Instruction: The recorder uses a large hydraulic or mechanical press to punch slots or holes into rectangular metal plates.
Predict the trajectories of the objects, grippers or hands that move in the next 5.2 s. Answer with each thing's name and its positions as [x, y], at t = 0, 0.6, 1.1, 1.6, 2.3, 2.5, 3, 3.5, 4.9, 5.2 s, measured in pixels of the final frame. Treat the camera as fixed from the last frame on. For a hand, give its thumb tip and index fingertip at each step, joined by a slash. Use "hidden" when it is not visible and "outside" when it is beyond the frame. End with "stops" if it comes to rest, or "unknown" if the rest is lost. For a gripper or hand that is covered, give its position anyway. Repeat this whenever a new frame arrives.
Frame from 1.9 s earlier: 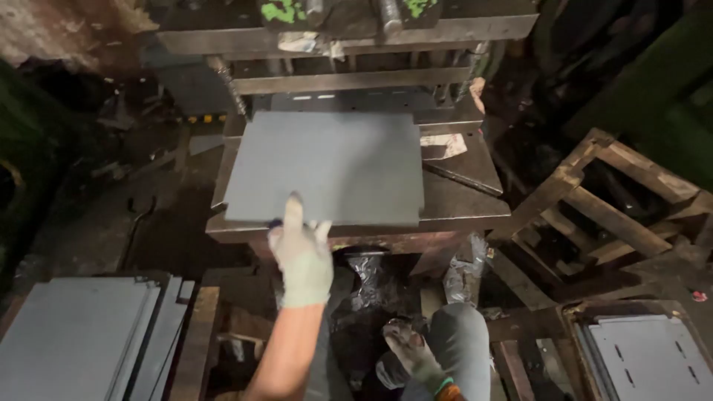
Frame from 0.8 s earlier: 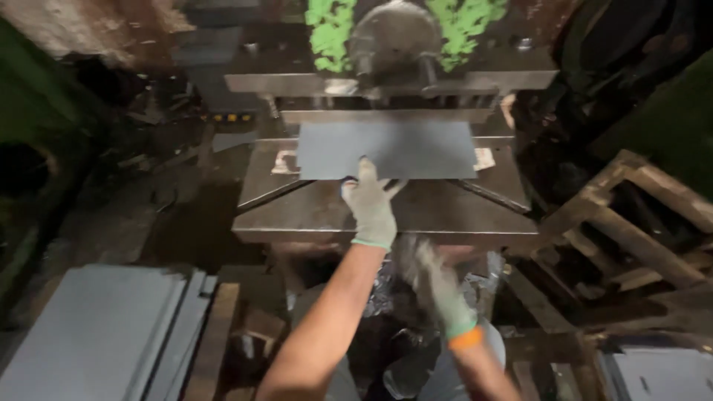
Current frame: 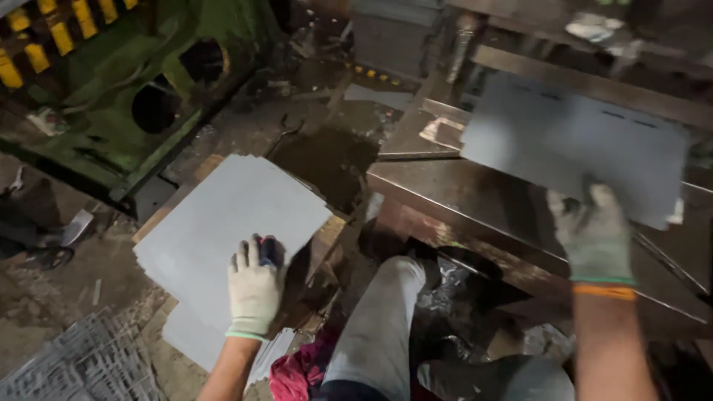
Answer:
gray metal plate: [574, 147] [520, 283] [477, 270] [465, 292] [422, 208] [498, 176] [543, 142] [546, 146] [520, 224] [520, 224]
gray metal plate: [232, 234] [523, 161] [607, 143] [595, 152] [587, 140] [616, 134] [496, 276] [503, 287] [559, 138] [562, 141]
left hand: [281, 263]/[271, 241] [460, 179]/[452, 207] [565, 158]/[555, 168] [563, 159]/[555, 168] [402, 200]/[404, 199] [482, 160]/[475, 170] [554, 156]/[540, 164] [566, 158]/[555, 164] [548, 154]/[536, 162] [545, 163]/[533, 160]
right hand: [597, 183]/[586, 173] [541, 323]/[526, 305] [514, 331]/[511, 313] [516, 354]/[526, 331] [611, 189]/[584, 176] [556, 271]/[543, 263] [513, 331]/[506, 323] [545, 353]/[530, 334] [545, 286]/[530, 268] [587, 266]/[558, 244]

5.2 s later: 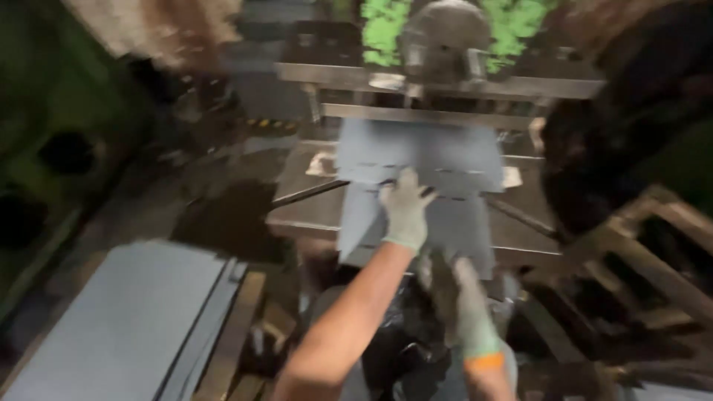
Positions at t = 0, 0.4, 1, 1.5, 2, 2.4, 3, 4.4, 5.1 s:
gray metal plate: [419, 154] [409, 183] [396, 242] [450, 238] [493, 224] stops
gray metal plate: [123, 323] [123, 323] [88, 271] [415, 157] [429, 151] [432, 165] [425, 162] [417, 309] [358, 238]
gray metal plate: hidden hidden hidden [154, 301] [154, 301] [154, 301] [114, 366] [425, 165] [438, 164]
left hand: [408, 179]/[400, 178] [224, 297]/[197, 303] [110, 339]/[125, 332] [394, 177]/[389, 186] [413, 172]/[408, 182] [403, 178]/[401, 181] [199, 360]/[173, 340] [397, 175]/[396, 188] [310, 254]/[313, 244]
right hand: [465, 260]/[442, 246] [454, 186]/[441, 186] [441, 275]/[429, 267] [448, 288]/[445, 278] [445, 284]/[436, 271] [457, 262]/[443, 248] [452, 199]/[441, 200] [457, 359]/[446, 346] [464, 196]/[445, 191]

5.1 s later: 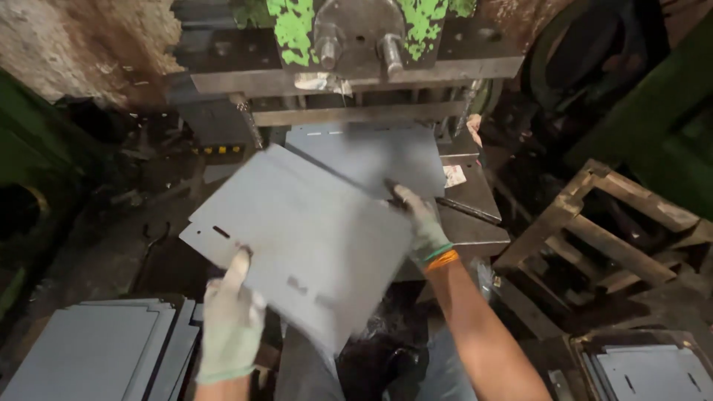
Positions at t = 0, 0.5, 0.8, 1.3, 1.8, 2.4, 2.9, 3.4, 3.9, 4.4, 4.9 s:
gray metal plate: [299, 245] [368, 162] [368, 160] [369, 162] [388, 160] [382, 247] [377, 234] [377, 234] hidden hidden hidden
gray metal plate: [373, 162] [379, 290] [372, 296] [381, 299] [315, 224] [362, 160] [366, 166] [389, 159] [385, 237] [420, 276] [394, 240]
gray metal plate: [84, 356] [84, 356] [84, 356] [84, 356] [84, 356] [84, 356] [84, 356] [84, 356] outside [327, 215] [376, 166]
left hand: [252, 269]/[256, 259] [357, 183]/[355, 188] [355, 179]/[354, 186] [362, 235]/[358, 237] [257, 258]/[257, 250] [348, 181]/[348, 189] [350, 180]/[352, 188] [215, 280]/[215, 289] outside/[141, 385] [297, 259]/[298, 276] [364, 187]/[363, 194]
right hand: [404, 189]/[389, 186] [419, 342]/[408, 326] [417, 348]/[400, 338] [439, 333]/[428, 307] [414, 227]/[403, 223] [404, 294]/[390, 286] [401, 282]/[393, 288] [408, 174]/[398, 172] [410, 283]/[413, 256] [391, 303]/[391, 291] [417, 282]/[409, 273]

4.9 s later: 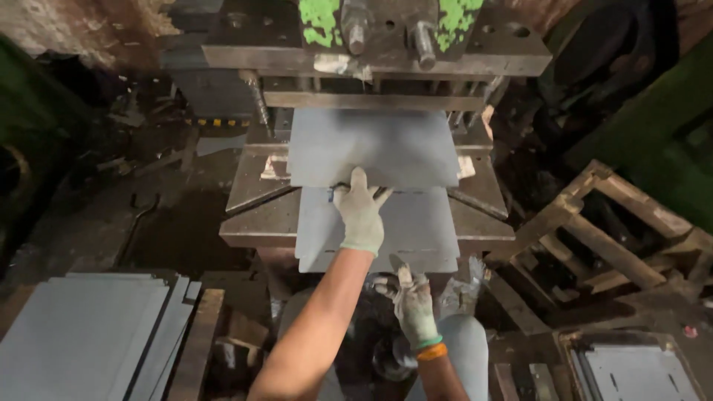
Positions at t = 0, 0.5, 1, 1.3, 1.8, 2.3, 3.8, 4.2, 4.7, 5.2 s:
gray metal plate: [372, 148] [364, 159] [372, 152] [363, 235] [379, 281] [381, 280] [376, 146] [376, 150] [379, 151] [381, 145]
gray metal plate: [80, 340] [80, 340] outside outside [326, 171] [377, 143] [378, 271] [373, 292] [382, 287] [292, 222]
left hand: [358, 169]/[356, 176] [351, 177]/[353, 176] [181, 369]/[106, 372] [121, 400]/[120, 392] [294, 200]/[302, 213] [356, 161]/[358, 168] [364, 168]/[363, 171] [364, 166]/[361, 174] [367, 184]/[358, 186] [229, 228]/[245, 233]
right hand: [405, 267]/[397, 258] [410, 245]/[391, 232] [400, 179]/[394, 176] [399, 265]/[401, 240] [411, 322]/[403, 310] [418, 332]/[412, 313] [413, 318]/[404, 307] [411, 328]/[407, 309] [432, 325]/[423, 309] [404, 192]/[392, 189]

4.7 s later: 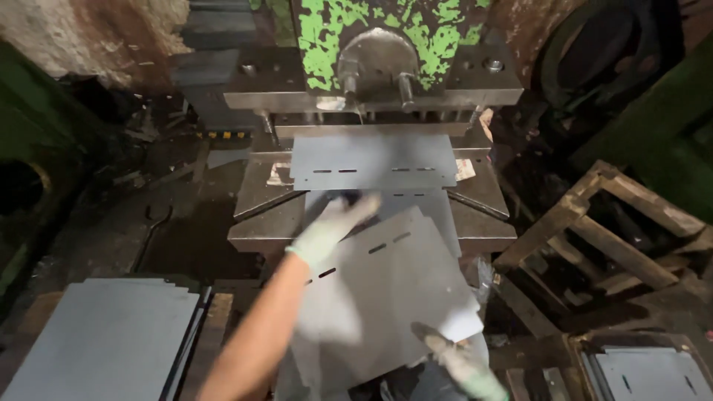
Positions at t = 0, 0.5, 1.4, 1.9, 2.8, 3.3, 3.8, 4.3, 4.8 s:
gray metal plate: [373, 162] [377, 155] [382, 241] [392, 232] hidden hidden hidden hidden hidden
gray metal plate: [381, 299] [288, 235] [363, 159] [368, 160] [391, 241] [385, 243] stops
gray metal plate: [109, 341] [109, 341] [109, 341] [109, 341] outside [186, 283] [376, 169] [368, 171] [355, 186]
left hand: [361, 194]/[354, 196] [220, 244]/[237, 248] [354, 177]/[355, 182] [356, 172]/[354, 179] outside/[139, 390] [173, 333]/[154, 307] [357, 187]/[357, 192] [351, 183]/[354, 190] [323, 217]/[333, 214]
right hand: [433, 337]/[424, 320] [401, 201]/[390, 199] [395, 276]/[384, 266] [363, 277]/[360, 272] [413, 289]/[407, 277] [414, 291]/[395, 286] [381, 288]/[368, 282] [388, 299]/[371, 296] [418, 179]/[400, 175]

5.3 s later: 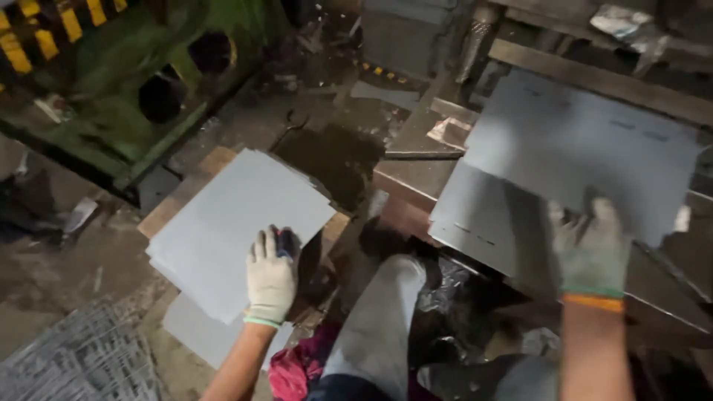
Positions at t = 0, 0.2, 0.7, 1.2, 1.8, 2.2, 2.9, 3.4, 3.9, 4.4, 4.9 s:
gray metal plate: [579, 158] [553, 211] [509, 274] [507, 283] [500, 294] [465, 208] [573, 143] [572, 146] [571, 159] [531, 236] [528, 236]
gray metal plate: [239, 232] [238, 236] [579, 156] [598, 153] [592, 155] [580, 146] [495, 277] [482, 285] [480, 205] [574, 143] [576, 141]
left hand: [294, 258]/[282, 234] [240, 230]/[232, 214] [525, 171]/[510, 180] [553, 161]/[542, 168] [531, 225]/[521, 221] [415, 189]/[416, 190] [546, 158]/[534, 165] [549, 167]/[536, 171] [430, 174]/[435, 180] [543, 159]/[530, 164] [541, 159]/[528, 167]
right hand: [607, 201]/[594, 192] [576, 262]/[573, 244] [523, 333]/[521, 316] [505, 351]/[511, 333] [555, 355]/[545, 327] [590, 199]/[572, 185] [510, 348]/[499, 327] [525, 355]/[512, 337] [590, 204]/[572, 192] [527, 295]/[520, 282] [502, 295]/[506, 286]

